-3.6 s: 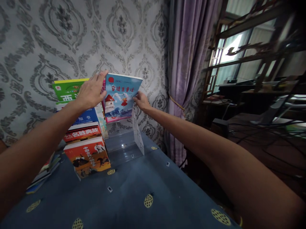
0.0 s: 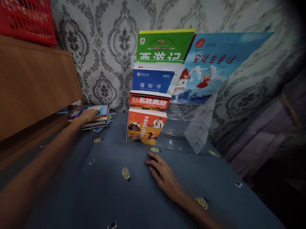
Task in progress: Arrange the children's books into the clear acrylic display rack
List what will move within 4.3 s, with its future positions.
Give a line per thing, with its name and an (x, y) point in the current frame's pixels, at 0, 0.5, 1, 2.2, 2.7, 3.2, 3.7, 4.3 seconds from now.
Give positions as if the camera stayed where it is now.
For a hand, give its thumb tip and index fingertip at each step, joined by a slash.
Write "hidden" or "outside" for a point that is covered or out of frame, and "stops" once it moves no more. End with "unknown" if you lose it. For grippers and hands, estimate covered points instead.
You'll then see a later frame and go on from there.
blue little carp picture book: (96, 111) (96, 111) hidden (92, 115) (93, 115) (93, 113) (89, 118) (95, 143)

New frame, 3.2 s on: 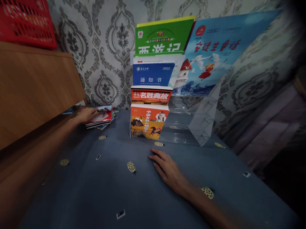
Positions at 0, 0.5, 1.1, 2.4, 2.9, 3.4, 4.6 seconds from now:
blue little carp picture book: (96, 111) (92, 116) (99, 140) (130, 180) stops
red booklet with white paper slip: (102, 117) (102, 117) (102, 117) (93, 114) (92, 113) hidden hidden
left hand: (99, 111)/(99, 111) (89, 125)/(95, 118) (98, 154)/(109, 145) (111, 117)/(107, 113) (113, 117)/(106, 114) (108, 104)/(108, 103) (104, 105)/(102, 104)
right hand: (154, 162)/(147, 158) (155, 162)/(147, 158) (154, 161)/(147, 158) (150, 169)/(144, 165) stops

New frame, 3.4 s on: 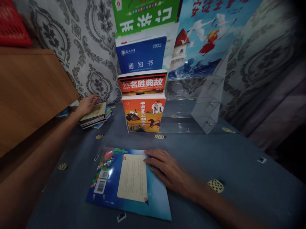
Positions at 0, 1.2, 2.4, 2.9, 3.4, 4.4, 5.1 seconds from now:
left hand: (100, 101)/(101, 100) (96, 103)/(95, 102) (106, 117)/(103, 113) (133, 164)/(135, 151) (125, 161)/(134, 151) (114, 152)/(119, 148) (109, 161)/(114, 148)
right hand: (150, 167)/(143, 162) (150, 166)/(143, 162) (149, 166)/(143, 163) (149, 167)/(142, 162) (123, 168)/(125, 147) (146, 169)/(147, 153) (147, 167)/(145, 154)

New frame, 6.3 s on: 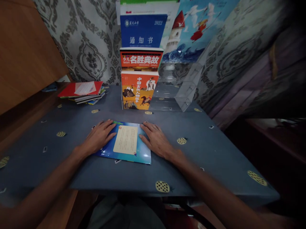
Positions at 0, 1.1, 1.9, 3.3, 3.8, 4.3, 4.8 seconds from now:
blue little carp picture book: (123, 141) (125, 143) (122, 142) (123, 145) (123, 142) (125, 132) (128, 119)
left hand: (115, 132)/(116, 125) (116, 167)/(124, 142) (106, 127)/(112, 124) (133, 160)/(141, 152) (133, 168)/(137, 149) (131, 145)/(128, 146) (103, 99)/(102, 116)
right hand: (140, 135)/(139, 127) (140, 149)/(138, 133) (127, 160)/(122, 146) unknown

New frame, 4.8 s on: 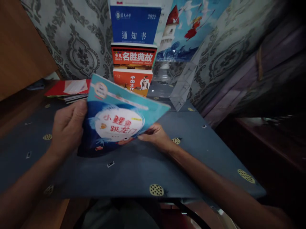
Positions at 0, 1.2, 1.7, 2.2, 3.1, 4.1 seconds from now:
blue little carp picture book: (119, 121) (109, 137) (110, 137) (108, 137) stops
left hand: (89, 100)/(88, 119) (106, 122)/(105, 114) (128, 132)/(119, 136) (125, 136)/(120, 133) (122, 139)/(119, 132) (125, 140)/(120, 133)
right hand: (137, 140)/(134, 133) (124, 140)/(124, 143) (122, 141)/(122, 142) (120, 143)/(122, 142) (122, 153)/(122, 144) (122, 153)/(123, 145)

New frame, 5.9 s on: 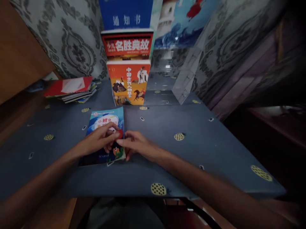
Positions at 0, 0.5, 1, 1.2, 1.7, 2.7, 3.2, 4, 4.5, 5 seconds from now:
blue little carp picture book: (104, 136) (118, 136) (120, 138) (120, 137) (119, 136) (117, 134) (114, 133) stops
left hand: (122, 135)/(120, 134) (102, 123)/(99, 123) (126, 125)/(126, 117) (120, 123)/(121, 116) (115, 122)/(117, 114) (103, 118)/(104, 111) (99, 113)/(100, 112) (100, 114)/(98, 117) (100, 112)/(97, 118) (99, 112)/(97, 118)
right hand: (114, 143)/(119, 140) (133, 127)/(130, 122) (139, 121)/(137, 114) (135, 122)/(135, 119) (117, 136)/(123, 119) (124, 136)/(129, 120) stops

